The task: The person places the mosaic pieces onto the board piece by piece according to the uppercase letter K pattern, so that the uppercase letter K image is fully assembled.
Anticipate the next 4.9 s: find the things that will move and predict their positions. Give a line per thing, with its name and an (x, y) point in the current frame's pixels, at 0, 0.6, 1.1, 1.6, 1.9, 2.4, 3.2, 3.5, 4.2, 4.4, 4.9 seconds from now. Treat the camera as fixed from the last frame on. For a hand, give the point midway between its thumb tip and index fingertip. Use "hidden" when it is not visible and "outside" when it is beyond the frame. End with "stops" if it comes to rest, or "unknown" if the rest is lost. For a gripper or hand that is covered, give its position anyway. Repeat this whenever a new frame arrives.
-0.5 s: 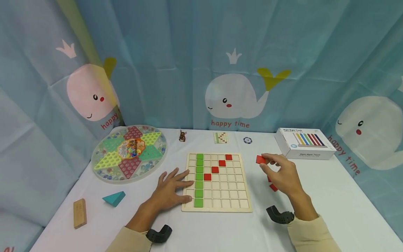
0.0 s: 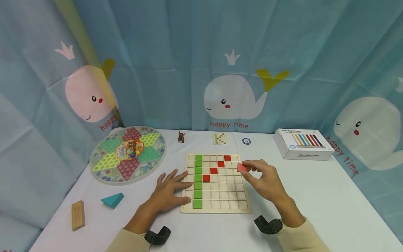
red square mosaic tile: (242, 168) (222, 178) (215, 186) stops
red square mosaic tile: (273, 188) (273, 188) (273, 188) (273, 188) hidden hidden (274, 187) (275, 186) (267, 181) (260, 182) (241, 186)
right hand: (239, 170) (218, 180) (211, 188) (221, 180) (242, 173) (265, 178) (272, 192) (274, 190) (266, 184) (259, 185) (238, 188)

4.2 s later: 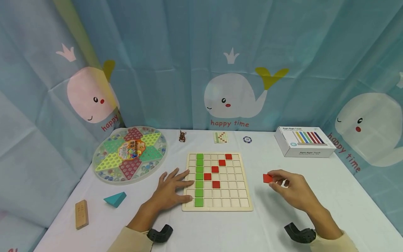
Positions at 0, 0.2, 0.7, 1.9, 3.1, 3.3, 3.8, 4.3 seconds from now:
red square mosaic tile: (268, 178) (260, 180) (242, 184) (226, 193) stops
right hand: (267, 182) (259, 182) (239, 187) (224, 195) (271, 172) (271, 176) (274, 175) (273, 173)

